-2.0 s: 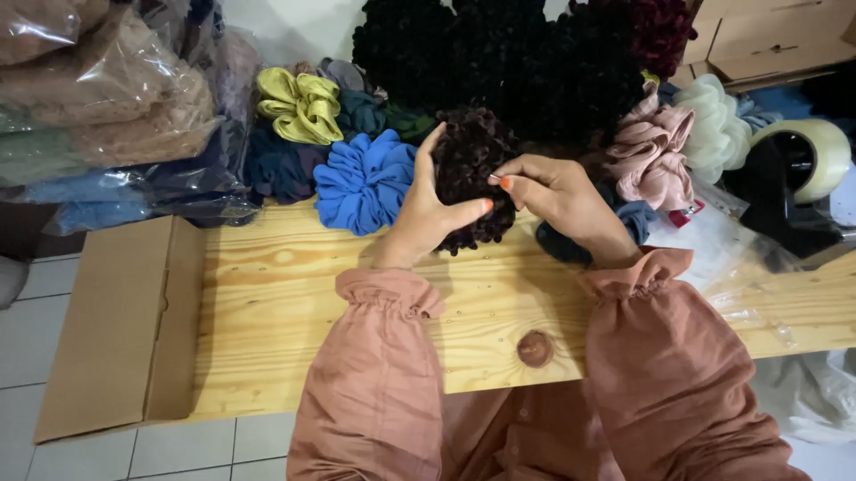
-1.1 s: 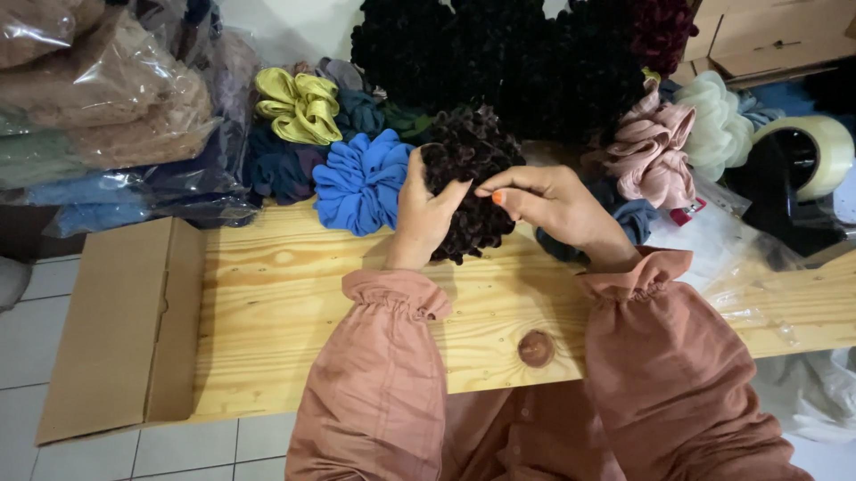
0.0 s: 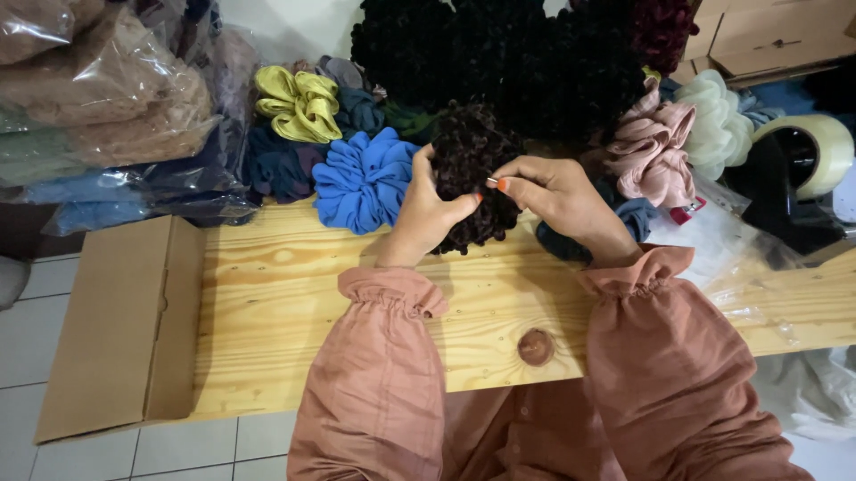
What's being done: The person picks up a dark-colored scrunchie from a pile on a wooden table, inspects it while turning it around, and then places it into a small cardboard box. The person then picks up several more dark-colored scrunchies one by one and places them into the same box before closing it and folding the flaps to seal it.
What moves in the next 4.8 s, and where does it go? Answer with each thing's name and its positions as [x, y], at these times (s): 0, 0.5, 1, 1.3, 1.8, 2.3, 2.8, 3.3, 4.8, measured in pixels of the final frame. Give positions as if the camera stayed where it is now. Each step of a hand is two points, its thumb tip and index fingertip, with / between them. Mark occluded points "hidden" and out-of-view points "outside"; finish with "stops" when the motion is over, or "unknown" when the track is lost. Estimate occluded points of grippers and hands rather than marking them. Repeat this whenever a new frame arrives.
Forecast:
left hand: [481, 193]/[443, 143] [475, 181]/[445, 138] [461, 162]/[438, 133] [454, 159]/[443, 138] [432, 153]/[429, 139] [479, 191]/[438, 129] [486, 200]/[449, 123] [472, 200]/[444, 123] [489, 195]/[457, 135]
right hand: [502, 180]/[485, 180] [506, 177]/[490, 183] [496, 200]/[482, 196] [495, 191]/[480, 186] [503, 188]/[483, 187] [508, 176]/[491, 175] [502, 185]/[484, 185] [515, 175]/[497, 181] [505, 187]/[482, 181]

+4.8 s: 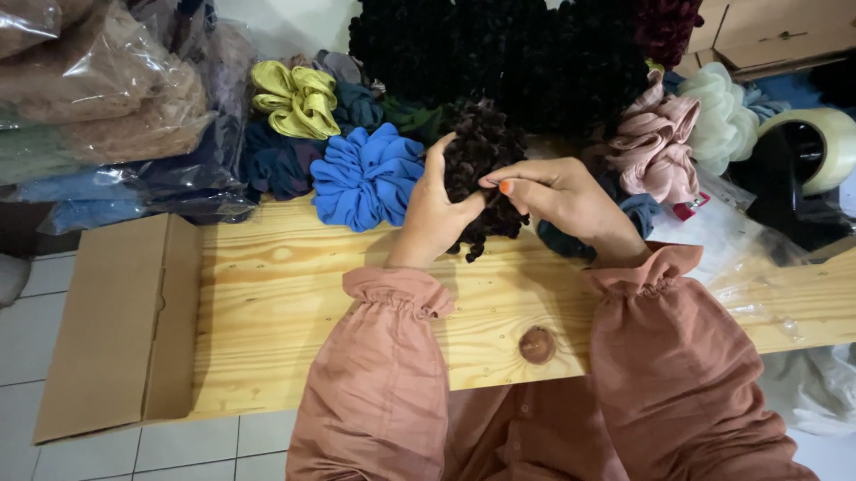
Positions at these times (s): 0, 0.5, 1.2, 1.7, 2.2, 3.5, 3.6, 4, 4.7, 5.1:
small black thread snips: [495, 183] [494, 184] [513, 181] [497, 178] [500, 190] [499, 183] [500, 183] [488, 189] [492, 181] [500, 185]
left hand: [490, 191]/[458, 130] [494, 199]/[462, 135] [466, 164]/[433, 132] [480, 183]/[444, 119] [452, 167]/[426, 124] [454, 163]/[438, 113] [448, 159]/[431, 113] [462, 169]/[431, 117] [478, 196]/[443, 113] [480, 199]/[446, 114]
right hand: [506, 183]/[483, 177] [505, 178]/[486, 180] [517, 182]/[501, 188] [505, 177]/[492, 183] [505, 188]/[486, 186] [510, 178]/[490, 178] [509, 176]/[490, 175] [499, 187]/[481, 180] [504, 181]/[490, 183] [506, 183]/[491, 184]

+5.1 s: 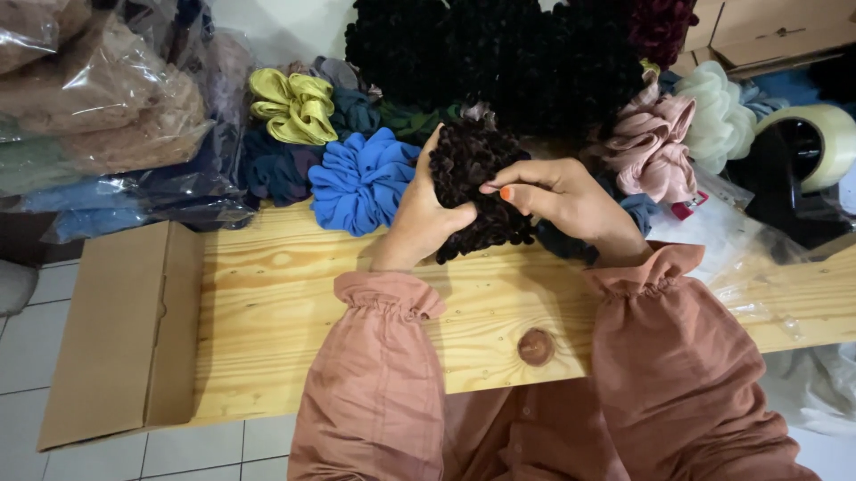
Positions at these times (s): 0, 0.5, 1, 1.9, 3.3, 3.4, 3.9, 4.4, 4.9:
small black thread snips: [495, 188] [509, 176] [489, 194] [486, 191] [511, 164] [500, 180] [509, 160] [498, 182] [501, 176]
left hand: [476, 202]/[440, 119] [447, 175]/[418, 119] [464, 173]/[441, 130] [493, 212]/[459, 152] [474, 197]/[423, 126] [471, 195]/[427, 126] [456, 185]/[447, 162] [464, 176]/[440, 149] [460, 201]/[445, 153]
right hand: [501, 186]/[486, 188] [517, 178]/[500, 181] [498, 192]/[482, 196] [497, 193]/[481, 188] [520, 169]/[501, 165] [509, 183]/[491, 176] [522, 161]/[504, 162] [511, 185]/[489, 175] [513, 176]/[493, 177]

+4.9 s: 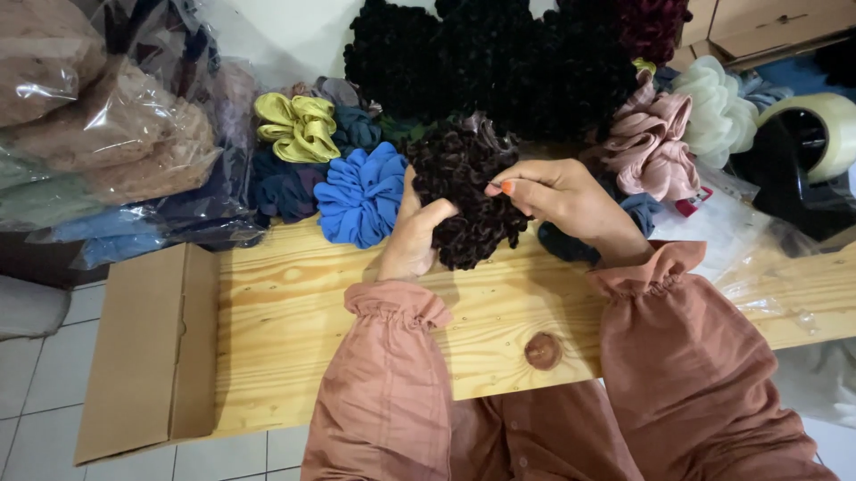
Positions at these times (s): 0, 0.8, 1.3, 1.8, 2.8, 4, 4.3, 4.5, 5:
dark brown fluffy scrunchie: [465, 194] [459, 198] [461, 204] [445, 198] [451, 196] [444, 207] [475, 238] [471, 228] [478, 236]
small black thread snips: [498, 184] [492, 197] [503, 174] [495, 200] [499, 189] [500, 182] [513, 152] [505, 157] [543, 178]
left hand: [459, 211]/[443, 165] [443, 189]/[439, 177] [442, 192]/[445, 182] [413, 162]/[426, 155] [429, 168]/[420, 158] [402, 159]/[443, 155] [434, 176]/[480, 188] [438, 172]/[470, 182] [451, 208]/[454, 191]
right hand: [509, 184]/[489, 186] [499, 203]/[481, 194] [514, 175]/[494, 169] [507, 202]/[483, 196] [506, 194]/[488, 194] [512, 183]/[496, 187] [527, 151]/[513, 153] [517, 161]/[507, 155] [536, 180]/[536, 169]

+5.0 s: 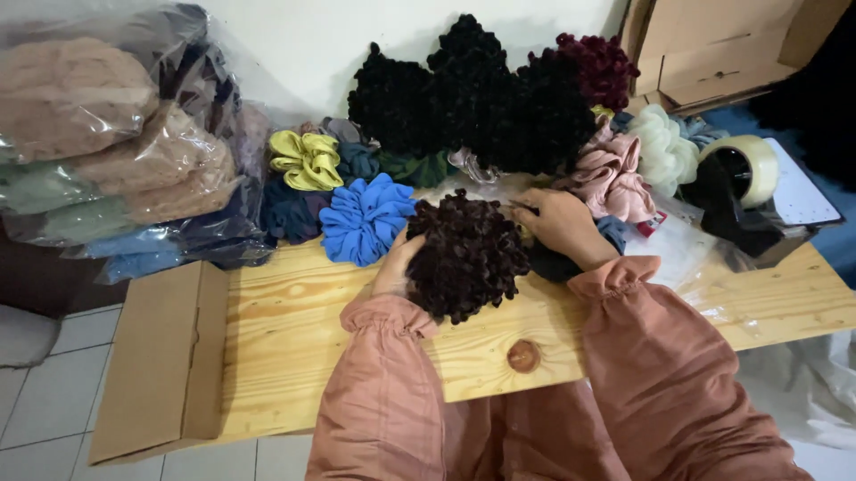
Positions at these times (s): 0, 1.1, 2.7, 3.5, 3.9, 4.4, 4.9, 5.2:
dark brown fluffy scrunchie: [465, 255] [474, 271] [470, 284] [555, 280] [555, 280] [630, 267] [689, 258] [473, 280]
unfolded cardboard mailer box: [729, 47] [729, 47] outside [714, 100] [542, 291] [307, 285] [455, 292] [468, 288]
small black thread snips: [522, 206] [556, 223] stops
left hand: [441, 230]/[444, 217] [432, 301]/[425, 276] [439, 308]/[421, 276] [600, 255]/[526, 103] [389, 337]/[322, 295] [194, 340]/[162, 327] [381, 301]/[410, 295] [373, 313]/[382, 307]
right hand: [516, 207]/[516, 199] [697, 31]/[719, 60] outside [775, 136]/[786, 116] [701, 249]/[688, 178] [504, 275]/[506, 246] [671, 326]/[724, 264] [464, 331]/[491, 287]

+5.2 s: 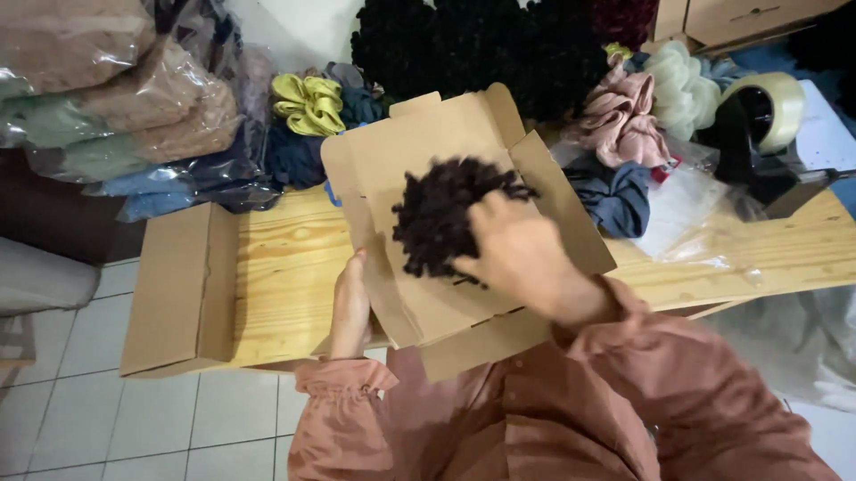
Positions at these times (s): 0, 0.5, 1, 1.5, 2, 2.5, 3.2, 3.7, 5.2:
dark brown fluffy scrunchie: [457, 218] [432, 241] [450, 237] [435, 234] stops
unfolded cardboard mailer box: [461, 234] [447, 237] [447, 237] [456, 239] [450, 241] [446, 240] [446, 226] stops
left hand: [369, 256]/[380, 253] [431, 284]/[374, 212] [466, 285]/[454, 228] [387, 324]/[354, 286] [439, 391]/[400, 298] [427, 378]/[402, 309] [422, 357]/[421, 358] [410, 352]/[410, 360] [426, 354]/[410, 350]
right hand: [454, 273]/[483, 232] [464, 292]/[449, 201] [500, 283]/[489, 205] [598, 244]/[602, 207] [575, 262]/[558, 239] [555, 264]/[538, 251] [503, 273]/[477, 254] [623, 264]/[589, 250] [560, 305]/[550, 265]

